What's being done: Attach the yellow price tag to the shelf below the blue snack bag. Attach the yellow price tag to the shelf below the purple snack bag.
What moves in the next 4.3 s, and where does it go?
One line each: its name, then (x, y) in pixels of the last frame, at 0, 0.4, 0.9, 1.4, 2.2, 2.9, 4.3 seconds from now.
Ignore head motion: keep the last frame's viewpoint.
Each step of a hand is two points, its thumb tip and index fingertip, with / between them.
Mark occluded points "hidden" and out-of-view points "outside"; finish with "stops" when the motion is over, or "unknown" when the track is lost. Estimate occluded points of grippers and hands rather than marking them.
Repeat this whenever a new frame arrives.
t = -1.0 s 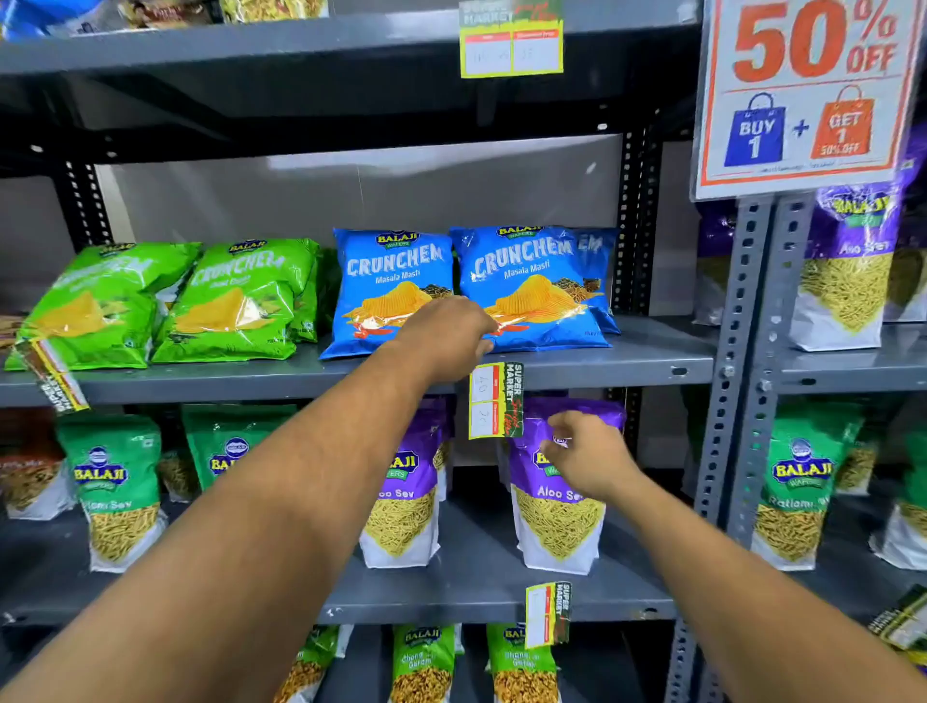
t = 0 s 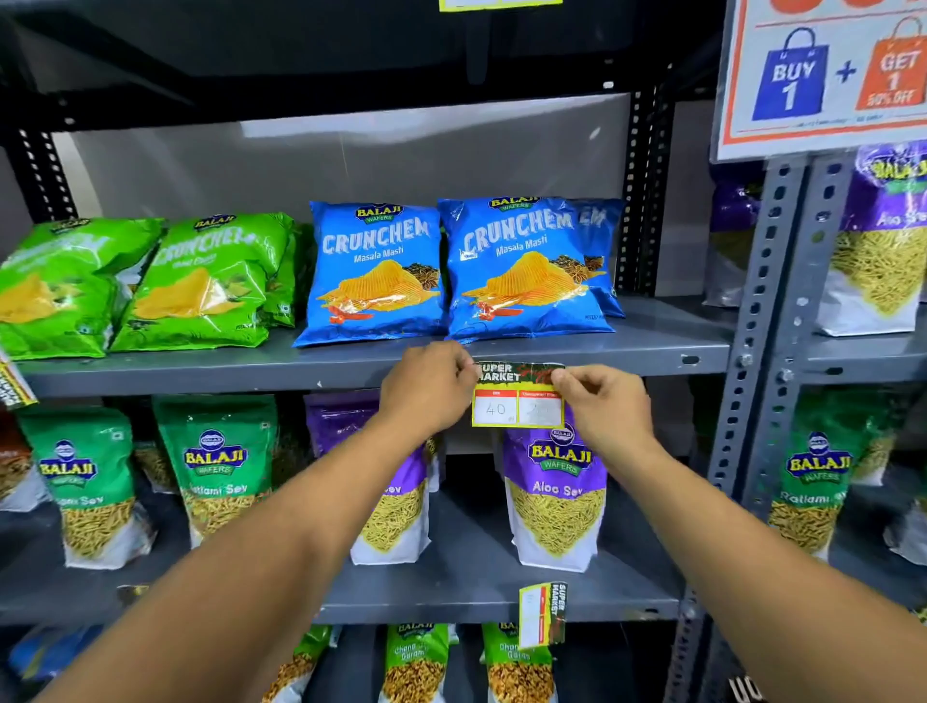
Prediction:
yellow price tag marked 40/20: (517, 396) (513, 386) (512, 383) (512, 374) stops
yellow price tag: (542, 615) (542, 615) (542, 615) (542, 615) (542, 625) (547, 637) (543, 637)
left hand: (476, 368)/(473, 382) (469, 358)/(470, 375) (474, 355)/(454, 370) (464, 526)/(458, 531) (560, 592)/(562, 593) (525, 611)/(522, 605) (489, 601)/(476, 585)
right hand: (559, 370)/(553, 380) (555, 359)/(553, 371) (547, 349)/(586, 378) (581, 533)/(600, 552) (560, 649)/(562, 647) (580, 625)/(585, 623) (594, 614)/(602, 585)

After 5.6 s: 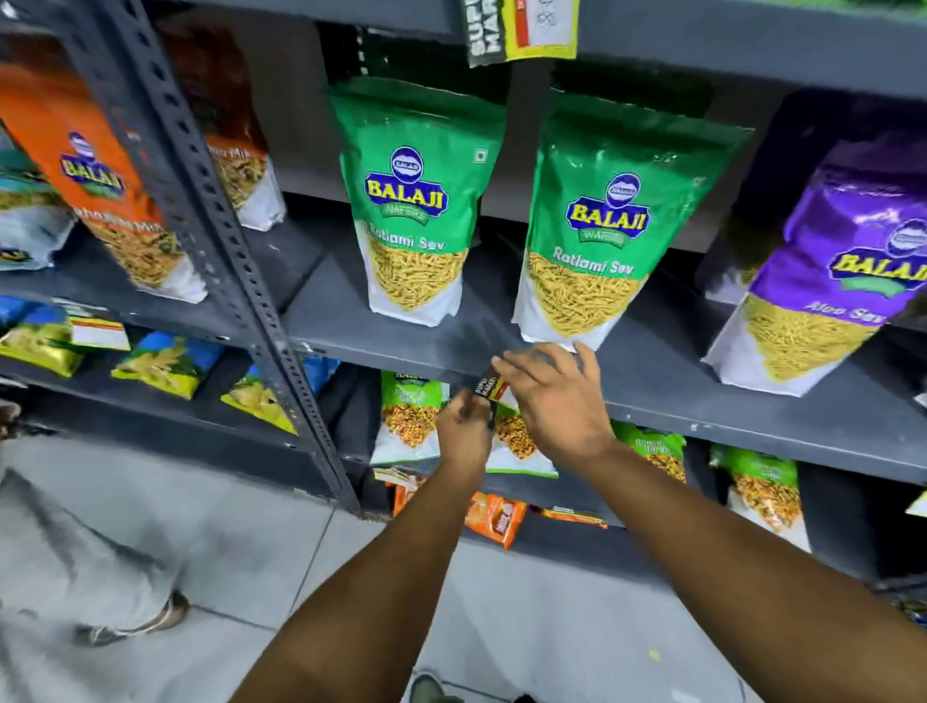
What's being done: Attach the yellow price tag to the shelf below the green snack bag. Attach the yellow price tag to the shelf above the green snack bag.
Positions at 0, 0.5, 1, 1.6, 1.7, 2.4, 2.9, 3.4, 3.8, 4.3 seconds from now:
yellow price tag: (497, 390) (486, 415) (478, 402) (485, 392) (484, 392) (488, 408) stops
yellow price tag marked 80/40: (521, 28) (521, 28) (521, 28) (521, 28) (521, 28) (521, 28) outside (499, 102) (531, 114) (535, 83)
left hand: (484, 404)/(487, 406) (458, 414)/(461, 413) (445, 380)/(446, 385) (456, 367)/(449, 365) (459, 366)/(436, 352) (476, 161)/(467, 147) (499, 60)/(503, 68) (446, 96)/(453, 107) (457, 36)/(445, 1) outside
right hand: (526, 396)/(501, 359) (519, 413)/(513, 407) (526, 399)/(524, 404) (527, 384)/(542, 383) (525, 385)/(549, 381) (584, 192)/(588, 173) outside outside (641, 10)/(643, 14) outside/(637, 1)

